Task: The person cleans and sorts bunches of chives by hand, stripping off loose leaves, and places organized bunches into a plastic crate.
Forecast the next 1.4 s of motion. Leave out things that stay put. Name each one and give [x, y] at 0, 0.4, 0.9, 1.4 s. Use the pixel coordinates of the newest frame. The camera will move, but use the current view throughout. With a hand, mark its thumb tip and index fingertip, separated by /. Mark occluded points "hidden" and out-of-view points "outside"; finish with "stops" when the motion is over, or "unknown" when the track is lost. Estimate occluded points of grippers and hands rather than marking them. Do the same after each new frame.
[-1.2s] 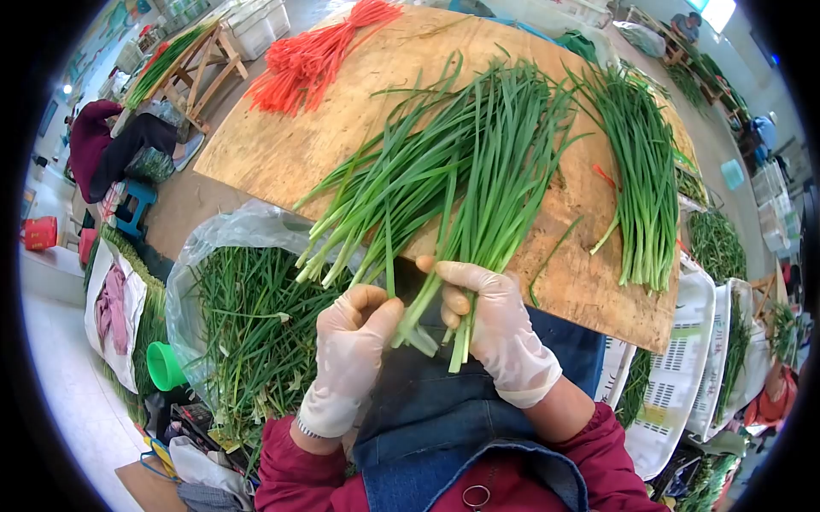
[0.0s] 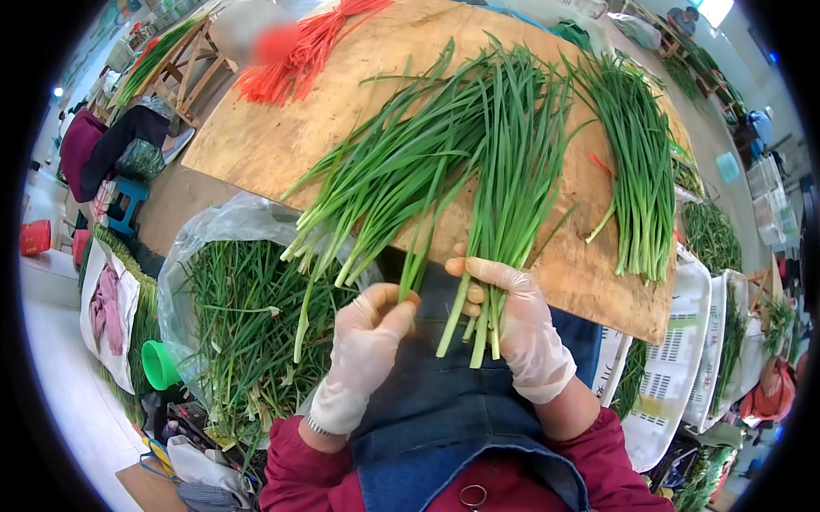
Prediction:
bunch of cleaned chives: [510, 198] [535, 207] [531, 211] [516, 193]
left hand: [412, 301]/[412, 293] [265, 324]/[264, 322] [440, 310]/[423, 290] [291, 317]/[284, 310]
right hand: [475, 260]/[459, 259] [505, 252]/[491, 243] [518, 261]/[491, 256] [500, 251]/[475, 249]

